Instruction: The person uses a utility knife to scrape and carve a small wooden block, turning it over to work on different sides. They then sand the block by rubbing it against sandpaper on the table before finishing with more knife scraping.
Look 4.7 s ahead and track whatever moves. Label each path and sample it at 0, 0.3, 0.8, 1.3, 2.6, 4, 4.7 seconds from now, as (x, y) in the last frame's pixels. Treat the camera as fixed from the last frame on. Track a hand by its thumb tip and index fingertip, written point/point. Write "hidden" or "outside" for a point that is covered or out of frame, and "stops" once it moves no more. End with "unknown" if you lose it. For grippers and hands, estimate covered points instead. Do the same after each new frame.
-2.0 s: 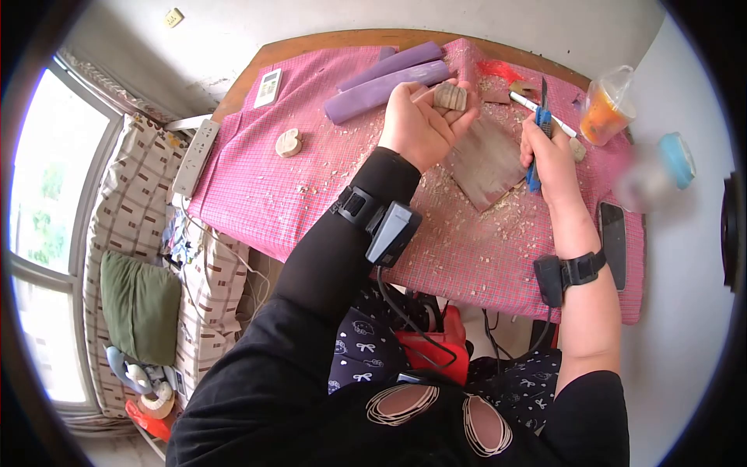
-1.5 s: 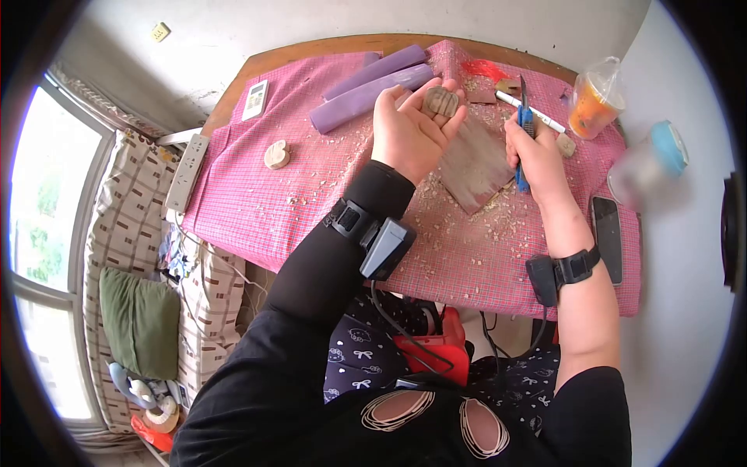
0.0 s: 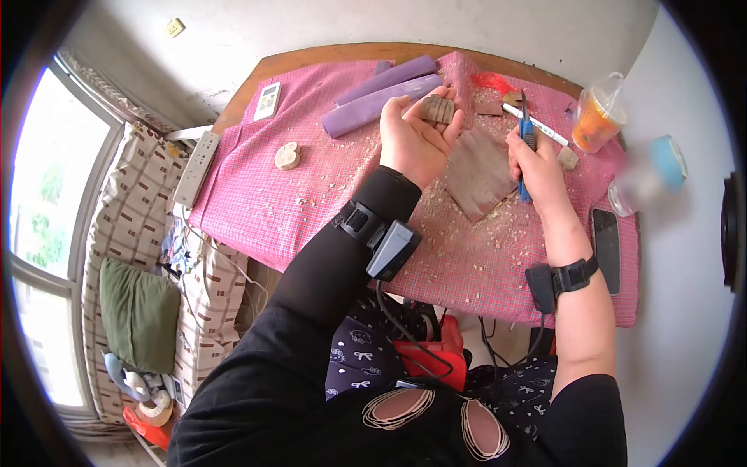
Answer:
small carved wooden block: (437, 110) (437, 110) (448, 113) (495, 134) (479, 142) (468, 138) (470, 134)
blue utility knife: (526, 138) (525, 138) (522, 140) (529, 142) (525, 145) (497, 164) (498, 159)
left hand: (407, 98)/(443, 88) (408, 98)/(444, 89) (433, 106)/(446, 89) (487, 156)/(499, 86) (492, 159)/(497, 165) (495, 144)/(475, 143) (499, 140)/(477, 139)
right hand: (510, 133)/(511, 140) (509, 134)/(510, 142) (507, 134)/(509, 140) (511, 135)/(509, 140) (506, 147)/(510, 140) (493, 171)/(495, 162) (494, 165)/(494, 152)

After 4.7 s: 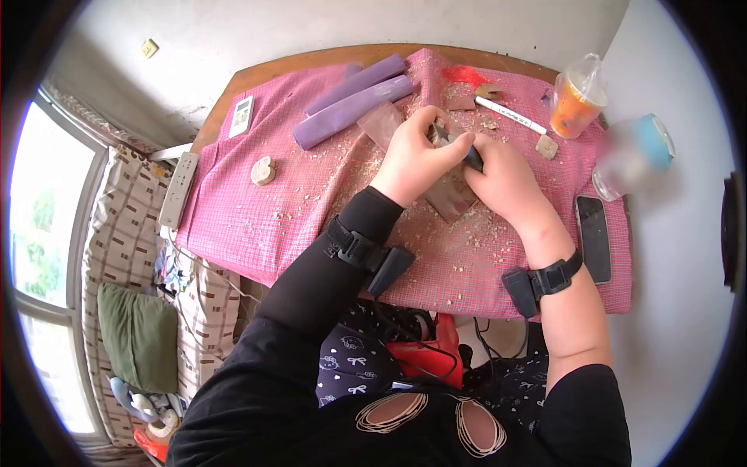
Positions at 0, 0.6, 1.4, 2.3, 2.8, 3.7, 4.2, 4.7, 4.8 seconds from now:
small carved wooden block: (438, 133) (440, 139) (439, 139) (438, 139) (438, 141) (440, 140) (444, 143) stops
blue utility knife: (470, 155) (472, 154) (476, 160) (473, 156) (473, 160) (474, 153) (478, 156) (484, 162) (483, 161)
left hand: (468, 136)/(446, 138) (465, 144)/(446, 136) (468, 151)/(441, 141) (468, 145)/(448, 130) (468, 148)/(446, 142) (473, 142)/(447, 132) (475, 143)/(449, 132) stops
right hand: (466, 162)/(466, 149) (470, 161)/(478, 153) (470, 167)/(476, 158) (474, 163)/(482, 153) (474, 167)/(478, 154) (476, 160)/(483, 149) (478, 160)/(485, 151) (475, 169)/(478, 153) (473, 166)/(478, 150)

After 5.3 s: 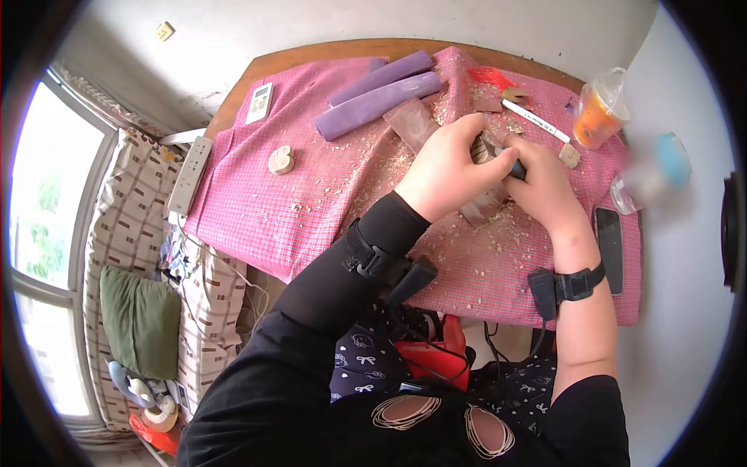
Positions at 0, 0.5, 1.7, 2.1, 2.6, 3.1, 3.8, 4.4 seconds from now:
small carved wooden block: (483, 149) (482, 151) (480, 144) (485, 149) (483, 148) (478, 139) (481, 132) (488, 139)
blue utility knife: (515, 168) (511, 169) (509, 162) (516, 167) (512, 165) (525, 146) (532, 143) (523, 149)
left hand: (512, 155)/(483, 140) (510, 156)/(478, 144) (508, 151)/(478, 145) (513, 166)/(485, 142) (506, 158)/(478, 142) (498, 145)/(486, 139) (500, 132)/(512, 128) (484, 129)/(508, 133)
right hand: (503, 172)/(506, 156) (501, 172)/(505, 158) (505, 163)/(512, 154) (502, 173)/(504, 161) (501, 168)/(507, 156) (509, 146)/(512, 136) (517, 137)/(516, 129) (508, 147)/(508, 135)

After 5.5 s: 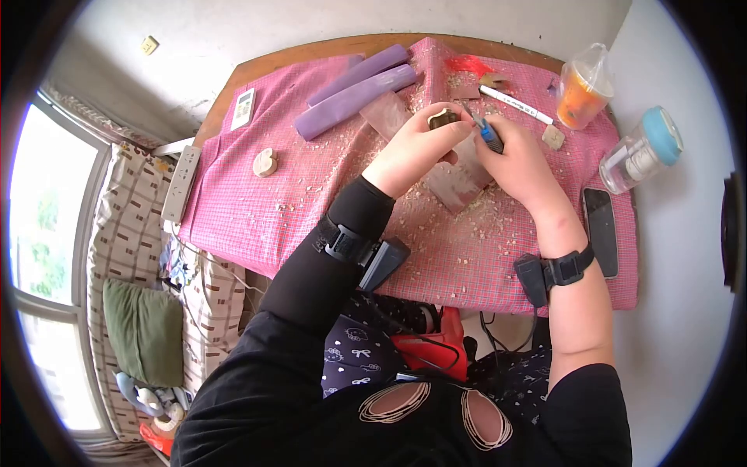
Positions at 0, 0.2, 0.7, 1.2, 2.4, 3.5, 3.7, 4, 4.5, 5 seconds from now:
small carved wooden block: (442, 120) (443, 122) (444, 129) (441, 128) (442, 127) (443, 136) stops
blue utility knife: (490, 137) (486, 140) (479, 155) (479, 158) (478, 150) (481, 161) (480, 156) (484, 162) (479, 154) (482, 161)
left hand: (464, 126)/(469, 125) (467, 133)/(470, 128) (475, 140)/(454, 130) (473, 135)/(448, 126) (470, 129)/(444, 128) (468, 140)/(444, 135) (469, 132)/(445, 129) (474, 139)/(446, 129) (466, 131)/(444, 131) (468, 138)/(445, 135)
right hand: (479, 140)/(480, 130) (475, 146)/(476, 137) (466, 164)/(462, 151) (467, 165)/(461, 148) (472, 153)/(468, 138) (467, 169)/(463, 149) (471, 158)/(470, 137) (467, 168)/(463, 148) (470, 159)/(468, 135) (469, 166)/(464, 150)

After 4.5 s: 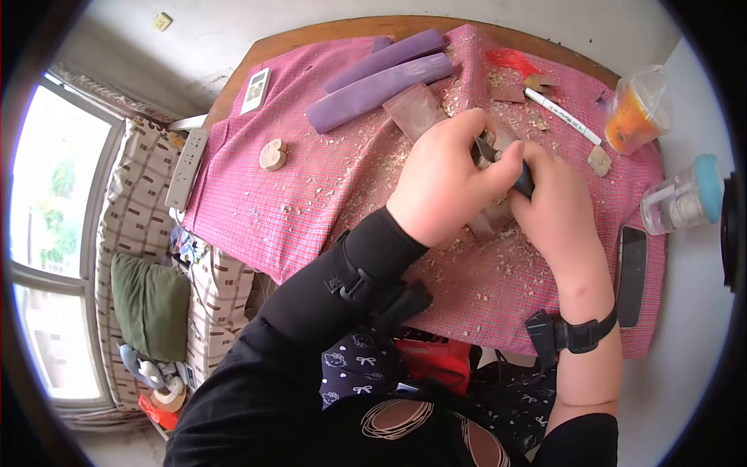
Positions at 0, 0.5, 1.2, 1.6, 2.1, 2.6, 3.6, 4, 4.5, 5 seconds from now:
small carved wooden block: (482, 149) (483, 152) (478, 142) (477, 133) (479, 142) (475, 140) (476, 143) (478, 136) (494, 142) (507, 154)
blue utility knife: (522, 177) (524, 189) (514, 170) (510, 161) (518, 172) (515, 168) (509, 169) (538, 151) (564, 141) (557, 152)
left hand: (513, 153)/(484, 147) (514, 162)/(485, 152) (509, 146)/(484, 145) (511, 134)/(489, 144) (515, 152)/(483, 147) (510, 138)/(484, 145) (507, 141)/(478, 149) (515, 144)/(497, 145) (498, 150)/(509, 134) (513, 170)/(505, 153)
right hand: (510, 182)/(512, 152) (509, 193)/(505, 172) (511, 175)/(512, 155) (512, 170)/(519, 156) (513, 183)/(510, 160) (514, 176)/(519, 152) (516, 183)/(520, 162) (525, 163)/(532, 155) (540, 136)/(537, 138) (530, 155)/(515, 143)

